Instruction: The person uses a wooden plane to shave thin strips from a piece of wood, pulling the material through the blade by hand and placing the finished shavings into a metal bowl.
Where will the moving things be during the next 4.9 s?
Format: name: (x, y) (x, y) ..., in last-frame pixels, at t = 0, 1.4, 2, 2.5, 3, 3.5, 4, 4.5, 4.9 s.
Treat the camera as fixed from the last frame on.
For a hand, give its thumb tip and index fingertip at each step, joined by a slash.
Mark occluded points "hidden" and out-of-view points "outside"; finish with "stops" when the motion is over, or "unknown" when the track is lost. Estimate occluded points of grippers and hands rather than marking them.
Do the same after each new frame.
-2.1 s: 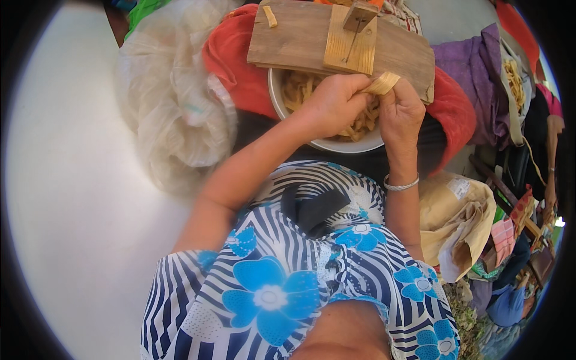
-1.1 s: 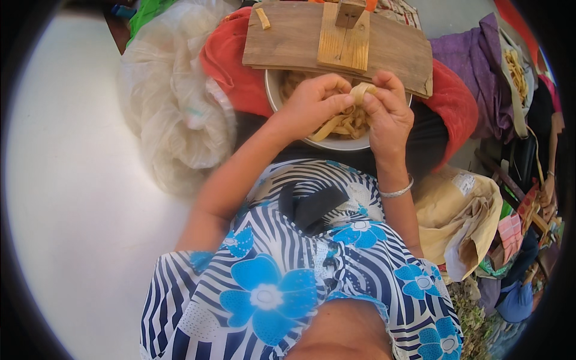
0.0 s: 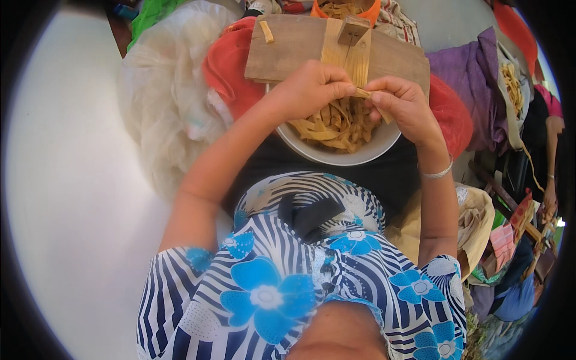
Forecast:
long pale yellow strip: (361, 93) (339, 129) (364, 92) (363, 115) (361, 106) (353, 110) (343, 75) (326, 68) (338, 110)
left hand: (349, 89)/(346, 93) (343, 81)/(337, 93) (358, 111)/(361, 115) (347, 115)/(357, 109) (355, 107)/(354, 101) (338, 118)/(329, 116) (329, 71)/(331, 76) (319, 60)/(315, 61) (344, 86)/(341, 97)
right hand: (374, 93)/(364, 90) (348, 133)/(342, 141) (364, 94)/(361, 81) (359, 113)/(347, 119) (361, 110)/(356, 105) (389, 99)/(397, 81) (371, 79)/(366, 83) (365, 71)/(366, 66) (352, 111)/(354, 117)

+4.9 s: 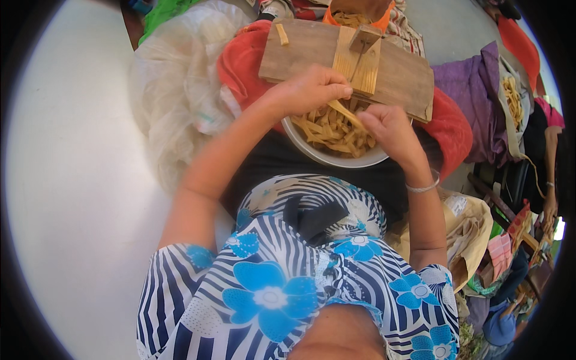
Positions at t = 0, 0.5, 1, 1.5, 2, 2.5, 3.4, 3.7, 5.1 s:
long pale yellow strip: (347, 112) (371, 94) (361, 119) (354, 117) (365, 117) (366, 98) (367, 117) (367, 122) hidden
left hand: (353, 90)/(349, 101) (373, 110)/(371, 119) (346, 121)/(350, 113) (355, 125)/(358, 111) (347, 133)/(348, 136) (354, 105)/(349, 104) (345, 121)/(339, 135) (357, 124)/(350, 126) (333, 91)/(333, 93)
right hand: (359, 114)/(361, 120) (374, 98)/(373, 87) (358, 115)/(351, 117) (352, 118)/(345, 106) (392, 96)/(388, 91) (381, 100)/(381, 86) (362, 123)/(362, 116) (405, 117)/(393, 113) (363, 95)/(366, 86)

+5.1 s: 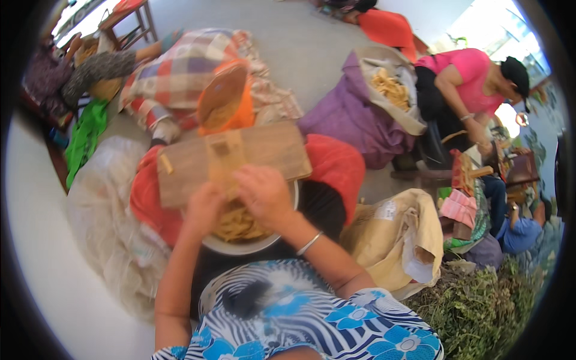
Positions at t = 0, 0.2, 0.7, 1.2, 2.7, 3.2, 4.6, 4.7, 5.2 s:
long pale yellow strip: hidden hidden (258, 190) (258, 208) (240, 167) (217, 166) (238, 195) (236, 205) (247, 205)
small knotted yellow strip: hidden hidden hidden hidden hidden (249, 172) (265, 174) stops
left hand: (224, 193)/(225, 195) (240, 206)/(245, 212) (259, 218)/(263, 194) (247, 215)/(251, 204) (222, 174)/(225, 175) (215, 162)/(213, 162) (237, 213)/(243, 205) (232, 218)/(237, 211) (248, 210)/(247, 198)
right hand: (243, 190)/(243, 180) (249, 192)/(256, 190) (253, 195)/(245, 176) (253, 206)/(247, 209) (265, 166)/(271, 173) (262, 176)/(266, 171) (243, 200)/(245, 196) (242, 208)/(245, 206) (246, 208)/(241, 203)

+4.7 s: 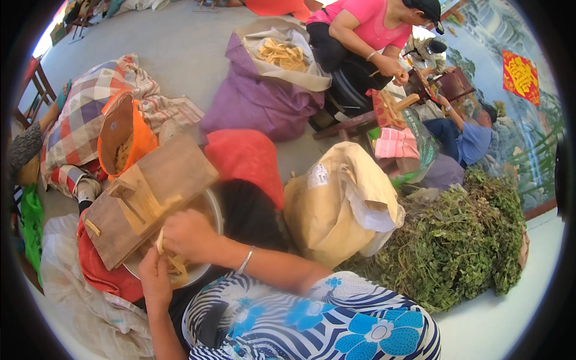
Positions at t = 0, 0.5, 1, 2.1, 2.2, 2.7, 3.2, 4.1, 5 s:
long pale yellow strip: (161, 241) (171, 236) (174, 239) (135, 211) (135, 215) (173, 276) (160, 220) (176, 222) (157, 219)
left hand: (164, 255)/(166, 246) (172, 242)/(166, 231) (167, 258)/(169, 259) (128, 210)/(128, 211) (129, 217)/(129, 219) (157, 261)/(162, 262) (171, 236)/(172, 226) (176, 235)/(175, 229) (150, 231)/(152, 227)
right hand: (167, 242)/(170, 238) (173, 238)/(166, 236) (180, 209)/(172, 206) (158, 195)/(156, 192) (162, 198)/(159, 195) (182, 271)/(189, 270) (163, 225)/(147, 214) (179, 234)/(173, 230) (165, 208)/(164, 211)

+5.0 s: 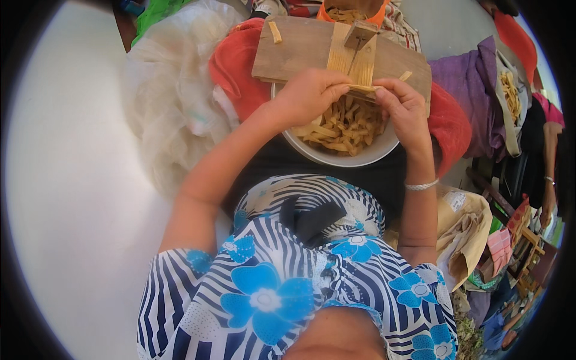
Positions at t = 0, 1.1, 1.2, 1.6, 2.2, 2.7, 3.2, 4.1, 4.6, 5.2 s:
long pale yellow strip: (361, 88) (346, 114) (337, 131) (374, 96) (359, 114) (367, 102) (367, 110) (351, 69) (352, 104) (412, 190)
left hand: (346, 89)/(348, 89) (349, 96)/(342, 98) (351, 98)/(346, 103) (372, 115)/(377, 111) (347, 119)/(355, 108) (364, 100)/(360, 106) (343, 116)/(337, 114) (335, 59)/(334, 57) (358, 92)/(357, 95) (386, 165)/(400, 160)
right hand: (380, 90)/(373, 90) (355, 111)/(355, 116) (346, 143)/(343, 151) (372, 99)/(371, 80) (357, 114)/(344, 112) (369, 109)/(366, 106) (398, 91)/(391, 77) (373, 82)/(371, 73) (360, 85)/(364, 86) (400, 193)/(387, 161)

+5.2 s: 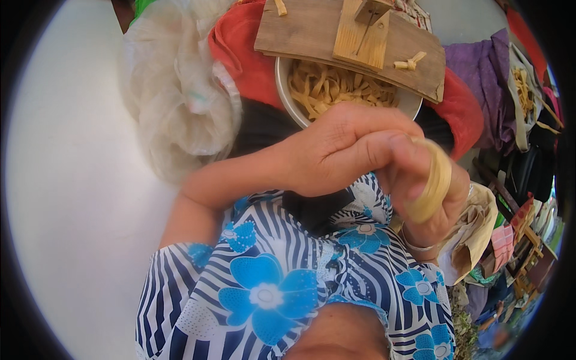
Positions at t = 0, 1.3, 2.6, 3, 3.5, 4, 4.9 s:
long pale yellow strip: (434, 180) hidden (369, 40) (340, 36) (366, 124) (401, 72) (389, 87)
left hand: (408, 149)/(421, 145) (385, 82)/(385, 72) (352, 32)/(350, 34) (334, 30)/(330, 34) (374, 104)/(366, 102) (394, 90)/(400, 89) (381, 94)/(371, 85)
right hand: (421, 183)/(409, 145) (385, 90)/(383, 83) (396, 54)/(393, 56) (410, 68)/(410, 63) (374, 116)/(375, 119) (398, 75)/(400, 53) (383, 95)/(380, 88)

